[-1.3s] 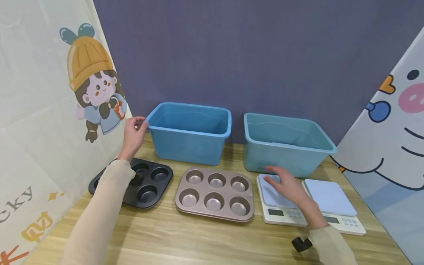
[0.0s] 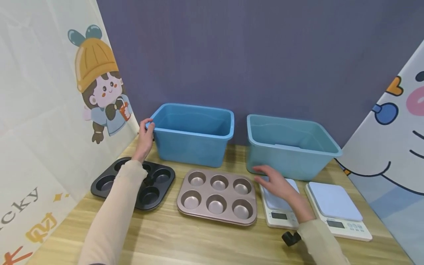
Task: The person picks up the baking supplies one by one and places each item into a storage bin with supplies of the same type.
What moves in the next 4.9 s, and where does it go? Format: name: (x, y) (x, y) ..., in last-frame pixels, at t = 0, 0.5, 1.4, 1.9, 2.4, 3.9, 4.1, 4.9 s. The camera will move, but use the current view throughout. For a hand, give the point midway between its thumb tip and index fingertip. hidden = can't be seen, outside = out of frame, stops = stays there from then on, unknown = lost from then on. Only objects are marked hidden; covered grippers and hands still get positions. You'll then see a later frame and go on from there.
rose-gold muffin pan: (217, 195) (217, 195) (217, 195) (218, 196) (216, 192) (212, 173) (211, 163) (196, 135)
right hand: (256, 174) (249, 177) (243, 181) (242, 181) (238, 172) (238, 153) (239, 145) (230, 116)

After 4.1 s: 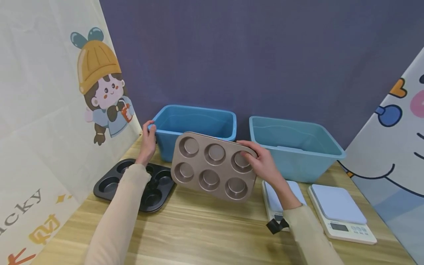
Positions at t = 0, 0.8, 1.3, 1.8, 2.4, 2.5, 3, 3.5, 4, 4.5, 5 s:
rose-gold muffin pan: (213, 166) (197, 138) (195, 127) (197, 116) (197, 104) (197, 104) (197, 100) (198, 103) (199, 107) (196, 118) (193, 127)
right hand: (242, 148) (232, 120) (228, 107) (232, 98) (230, 86) (230, 85) (227, 82) (227, 84) (225, 87) (218, 99) (212, 109)

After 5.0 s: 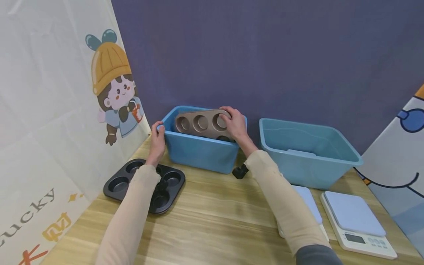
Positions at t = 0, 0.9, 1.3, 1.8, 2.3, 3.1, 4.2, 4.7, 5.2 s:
rose-gold muffin pan: (203, 130) (207, 131) (207, 138) stops
right hand: (222, 111) (232, 121) (234, 124) (240, 130) (241, 131) (233, 138) (212, 156) (207, 166) (202, 171)

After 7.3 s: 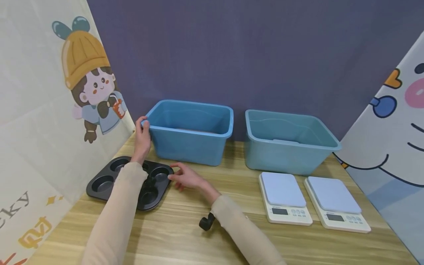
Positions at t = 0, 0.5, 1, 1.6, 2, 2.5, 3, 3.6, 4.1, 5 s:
black muffin pan: (131, 182) (132, 182) (141, 183) (154, 187) (164, 187) (183, 185) (189, 184) (201, 169) (203, 153) (201, 130)
right hand: (169, 172) (169, 174) (177, 175) (186, 178) (196, 174) (211, 157) (216, 153) (225, 139) (230, 123) (235, 99)

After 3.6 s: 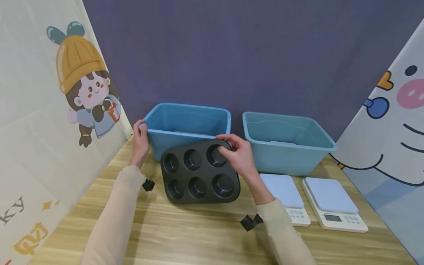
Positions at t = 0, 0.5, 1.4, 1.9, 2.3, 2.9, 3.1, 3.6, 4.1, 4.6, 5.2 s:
black muffin pan: (196, 172) (198, 157) (196, 134) (192, 123) (193, 113) (189, 106) (184, 105) (178, 109) (177, 120) (180, 127) (193, 135)
left hand: (144, 122) (144, 122) (144, 122) (143, 122) (142, 122) (142, 122) (140, 122) (138, 123) (135, 124) (136, 124) (143, 125)
right hand: (220, 142) (225, 127) (229, 104) (226, 92) (224, 84) (217, 76) (210, 76) (198, 82) (194, 94) (201, 107) (213, 121)

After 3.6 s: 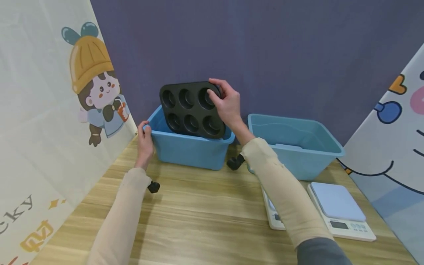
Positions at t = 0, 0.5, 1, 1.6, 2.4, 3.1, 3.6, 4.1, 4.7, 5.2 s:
black muffin pan: (190, 110) (187, 121) (189, 128) (201, 136) (196, 135) stops
right hand: (211, 84) (205, 95) (211, 108) (222, 122) (227, 118) (231, 119) (241, 121) (258, 123) (281, 127) (300, 133)

